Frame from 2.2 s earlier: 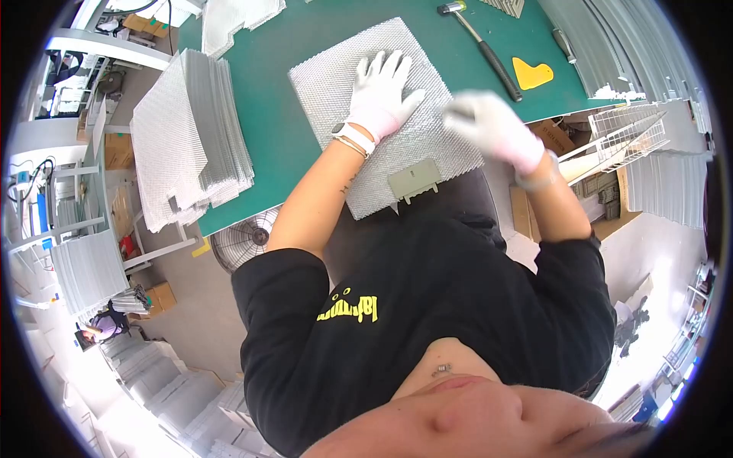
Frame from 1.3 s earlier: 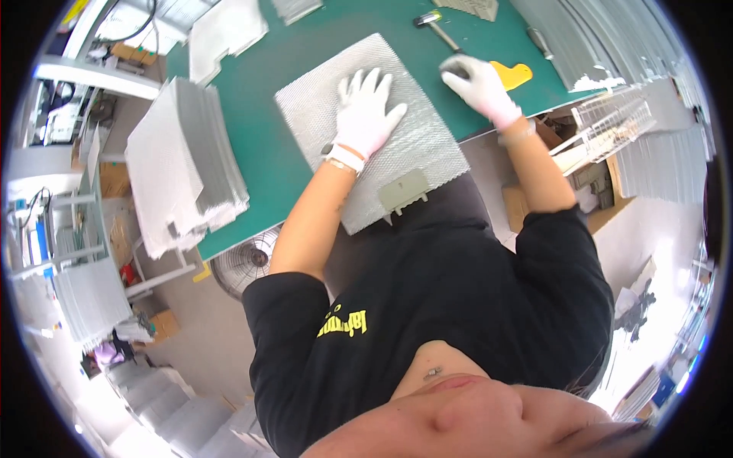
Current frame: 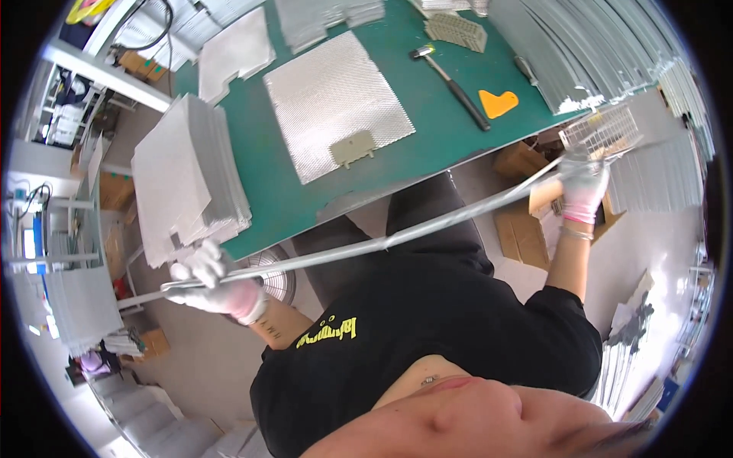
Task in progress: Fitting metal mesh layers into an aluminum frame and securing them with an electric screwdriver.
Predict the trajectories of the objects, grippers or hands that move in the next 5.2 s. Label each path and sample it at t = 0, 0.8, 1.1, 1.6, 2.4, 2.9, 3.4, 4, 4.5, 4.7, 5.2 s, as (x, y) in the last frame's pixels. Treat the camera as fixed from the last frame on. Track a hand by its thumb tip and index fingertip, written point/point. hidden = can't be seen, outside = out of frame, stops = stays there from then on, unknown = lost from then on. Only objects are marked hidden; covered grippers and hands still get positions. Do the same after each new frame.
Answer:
metal mesh layers with gray latch: (337, 105) (337, 105) (338, 98) (352, 137) (318, 109) (306, 112) (317, 105) (327, 114) (324, 119) (322, 94) (212, 126)
aluminum frame strip: (387, 243) (427, 172) (423, 164) (412, 181) (422, 174) (417, 176) (421, 173) (447, 162) (448, 180) (460, 183) (440, 217)
left hand: (168, 289)/(203, 270) (304, 136)/(269, 121) (294, 108)/(282, 110) (383, 191)/(398, 186) (383, 113)/(387, 105) (381, 115)/(386, 108) (386, 113)/(391, 107) (368, 174)/(368, 160) (294, 190)/(284, 169) (303, 195)/(270, 168) (250, 284)/(222, 249)
right hand: (599, 156)/(585, 151) (390, 72)/(401, 61) (373, 80)/(382, 66) (394, 164)/(393, 157) (419, 174)/(415, 149) (419, 177)/(413, 151) (421, 177)/(417, 152) (393, 115)/(392, 114) (408, 125)/(402, 118) (430, 126)/(420, 116) (407, 180)/(383, 123)

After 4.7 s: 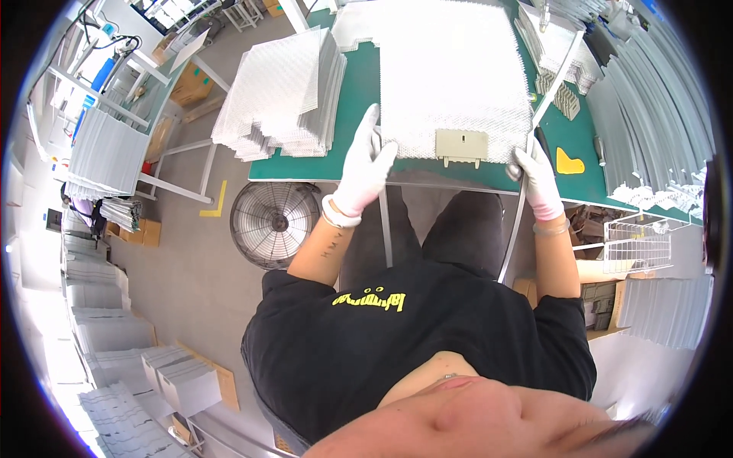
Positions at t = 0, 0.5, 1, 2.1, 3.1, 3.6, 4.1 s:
metal mesh layers with gray latch: (452, 78) (383, 41) outside outside (440, 69) (442, 65) (442, 81)
aluminum frame strip: (521, 200) (507, 201) (518, 121) (517, 119) (519, 104) (520, 101) (519, 114)
left hand: (394, 147)/(377, 114) (321, 181)/(310, 143) (378, 50)/(372, 43) (361, 41)/(361, 32) (373, 79)/(368, 57) (367, 45)/(360, 42) (385, 99)/(383, 81)
right hand: (516, 146)/(511, 137) (495, 161)/(493, 115) (520, 60)/(521, 51) (522, 50)/(525, 42) (508, 92)/(515, 67) (527, 48)/(535, 69) (507, 101)/(508, 86)

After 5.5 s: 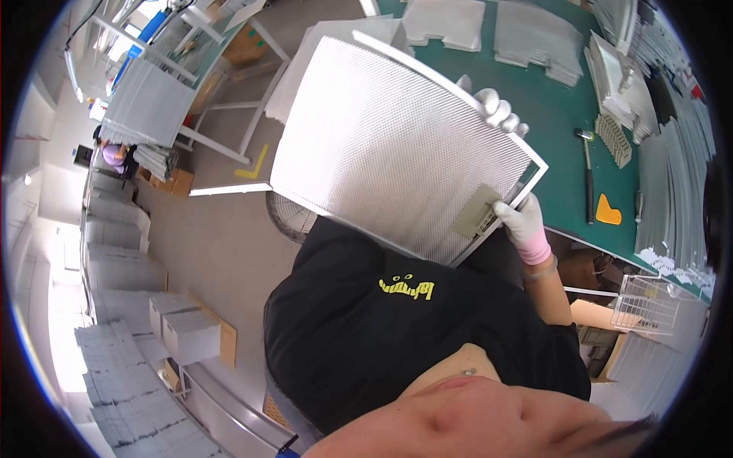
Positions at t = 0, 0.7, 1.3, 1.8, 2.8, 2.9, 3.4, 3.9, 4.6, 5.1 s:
metal mesh layers with gray latch: (395, 149) (393, 149) (387, 149) (393, 152) (469, 159) (467, 165) (473, 165) (480, 173) (512, 106) (537, 229)
aluminum frame strip: (366, 232) (364, 232) (361, 228) (355, 232) (390, 184) (394, 182) (399, 161) (407, 168) (488, 177) (545, 315)
left hand: (469, 76)/(487, 114) (462, 67)/(482, 109) (453, 65)/(470, 113) (468, 90)/(481, 140) (374, 156)/(409, 146) (372, 158)/(406, 146) (414, 157)/(410, 132) (424, 167)/(419, 145) (525, 191)/(507, 131) (498, 153)/(471, 86)
right hand: (496, 203)/(496, 194) (482, 230)/(473, 210) (472, 222)/(477, 197) (528, 187)/(548, 147) (535, 168)/(539, 173) (540, 176)/(542, 181) (542, 186)/(542, 185) (555, 170)/(550, 166) (530, 61)/(528, 46) (481, 125)/(467, 117)

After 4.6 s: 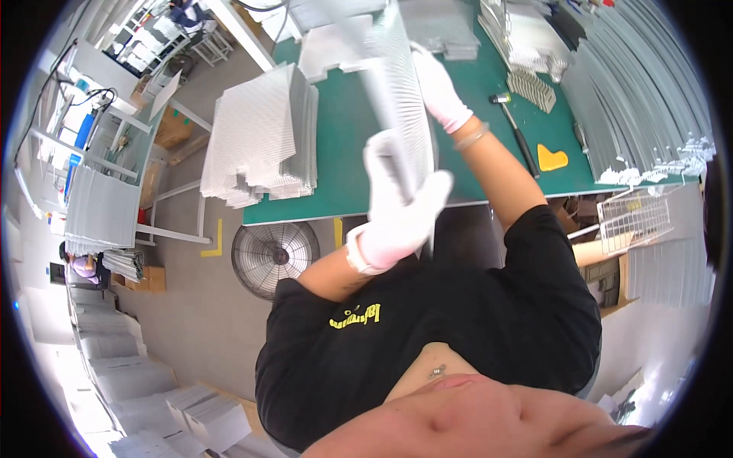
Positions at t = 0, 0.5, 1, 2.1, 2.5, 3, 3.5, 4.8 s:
metal mesh layers with gray latch: (403, 109) (472, 209) (465, 157) (463, 108) (462, 111) (459, 114) (454, 112) (442, 121)
aluminum frame strip: (407, 183) (516, 282) (539, 216) (538, 145) (533, 145) (530, 146) (526, 146) (528, 135)
left hand: (439, 182)/(400, 136) (402, 159)/(350, 112) (394, 127)/(390, 123) (387, 160)/(388, 149) (379, 149)/(378, 134) (379, 137)/(372, 124) (366, 124)/(365, 107) (364, 108)/(364, 101)
right hand: (410, 58)/(405, 44) (380, 141)/(366, 138) (569, 207)/(530, 151) (531, 112)/(541, 101) (529, 114)/(539, 102) (529, 115)/(538, 101) (526, 119)/(536, 103) (546, 103)/(541, 95)

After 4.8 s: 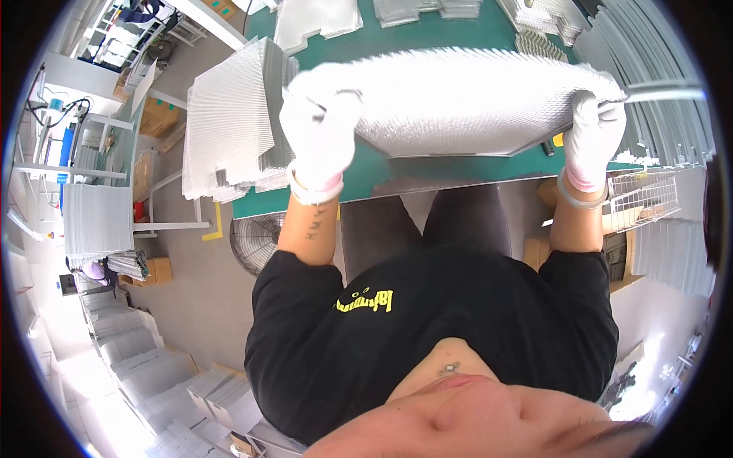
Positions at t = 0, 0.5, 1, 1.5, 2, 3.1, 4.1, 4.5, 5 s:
metal mesh layers with gray latch: (452, 103) (471, 247) (472, 216) (477, 192) (473, 241) (469, 245) (477, 98) (454, 74) (459, 79)
aluminum frame strip: (561, 132) (551, 202) (556, 179) (553, 138) (550, 195) (552, 206) (570, 109) (542, 79) (549, 95)
left hand: (351, 89)/(349, 80) (397, 241)/(442, 216) (382, 189)/(416, 176) (386, 244)/(402, 225) (388, 170)/(404, 157) (486, 158)/(491, 144) (383, 96)/(380, 85) (382, 55)/(370, 46) (373, 71)/(370, 55)
right hand: (581, 88)/(574, 76) (561, 276)/(566, 261) (579, 219)/(578, 201) (606, 176)/(595, 183) (612, 287)/(578, 260) (583, 270)/(577, 244) (507, 137)/(567, 96) (483, 123)/(541, 82) (558, 40)/(584, 20)

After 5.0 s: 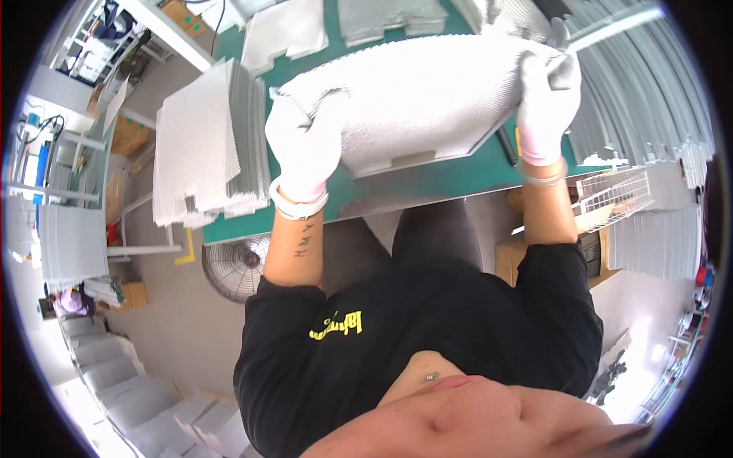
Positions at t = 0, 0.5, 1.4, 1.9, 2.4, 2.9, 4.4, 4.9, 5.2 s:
metal mesh layers with gray latch: (424, 101) (424, 116) (405, 119) (401, 115) (402, 113) (324, 111) (342, 98) stops
aluminum frame strip: (515, 112) (521, 124) (523, 138) (521, 137) (510, 119) (339, 81) (352, 55) (348, 62) (348, 54)
hammer with black handle: (505, 142) (505, 142) (505, 142) (505, 142) (505, 142) (500, 107) (518, 132) (489, 136) (489, 136)
left hand: (337, 95)/(334, 80) (342, 103)/(341, 86) (314, 67)/(266, 58) (305, 71)/(277, 56) (304, 76)/(278, 55) (465, 105)/(487, 91) (486, 88)/(478, 38) (483, 89)/(465, 86) (477, 79)/(466, 77)
right hand: (525, 55)/(553, 33) (536, 75)/(524, 44) (462, 74)/(400, 44) (461, 75)/(400, 44) (536, 54)/(527, 19) (509, 135)/(510, 111) (538, 174)/(536, 142) unknown

